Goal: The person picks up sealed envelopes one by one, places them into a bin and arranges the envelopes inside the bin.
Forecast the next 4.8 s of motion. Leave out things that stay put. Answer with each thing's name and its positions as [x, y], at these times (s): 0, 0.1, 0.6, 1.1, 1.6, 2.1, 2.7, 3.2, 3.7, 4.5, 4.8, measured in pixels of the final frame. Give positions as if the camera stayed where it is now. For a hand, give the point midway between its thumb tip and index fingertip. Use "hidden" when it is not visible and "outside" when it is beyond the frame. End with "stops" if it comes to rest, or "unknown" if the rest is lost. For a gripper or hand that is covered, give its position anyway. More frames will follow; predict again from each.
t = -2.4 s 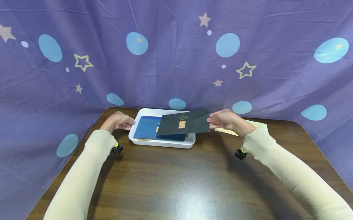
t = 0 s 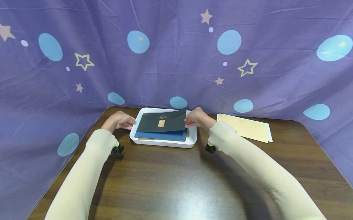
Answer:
right hand: [182, 121] [182, 121] [181, 123] [183, 122] [182, 124] [182, 126] [183, 126] [184, 124] [200, 112] [244, 113] [251, 118]

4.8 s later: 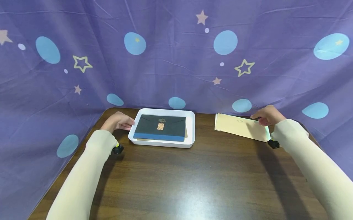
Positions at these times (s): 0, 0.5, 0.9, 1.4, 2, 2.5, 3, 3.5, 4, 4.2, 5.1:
pale yellow envelope: [241, 126] [241, 126] [241, 127] [241, 127] [241, 127] [241, 127] [240, 127] [240, 127] [240, 127] [240, 126] [236, 119]
right hand: [249, 118] [253, 125] [250, 128] [251, 129] [251, 129] [253, 132] [259, 132] [259, 131] [259, 131] [259, 131] [256, 124]

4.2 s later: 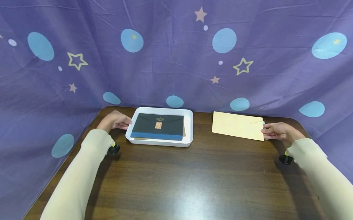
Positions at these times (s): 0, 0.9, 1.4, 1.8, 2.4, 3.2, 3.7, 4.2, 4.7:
pale yellow envelope: [238, 125] [234, 118] [223, 115] [211, 118] [199, 123] [191, 125] [187, 127] [181, 127] [173, 127]
right hand: [257, 130] [254, 123] [243, 120] [232, 120] [221, 121] [211, 122] [206, 124] [199, 124] [192, 124]

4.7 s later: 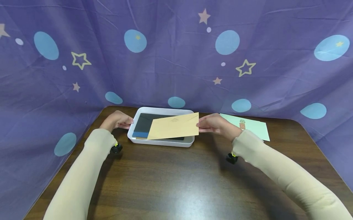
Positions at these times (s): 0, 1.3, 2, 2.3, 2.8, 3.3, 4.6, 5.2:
pale yellow envelope: [175, 126] [164, 128] [162, 128] [161, 128] stops
right hand: [193, 124] [183, 125] [181, 128] [180, 128] [180, 128] [181, 128] [181, 130] [191, 117]

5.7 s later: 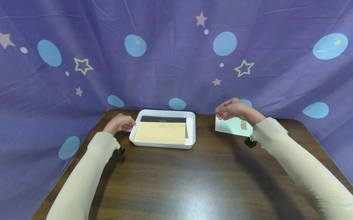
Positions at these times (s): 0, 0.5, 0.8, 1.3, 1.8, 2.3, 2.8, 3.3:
right hand: [212, 111] [230, 107] [239, 108] [247, 111] [255, 119] [259, 124] [261, 128] [257, 129]

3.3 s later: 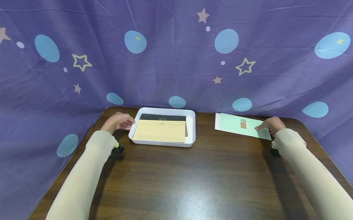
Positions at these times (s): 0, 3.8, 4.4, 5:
mint green envelope: [244, 126] hidden [219, 122] [205, 123]

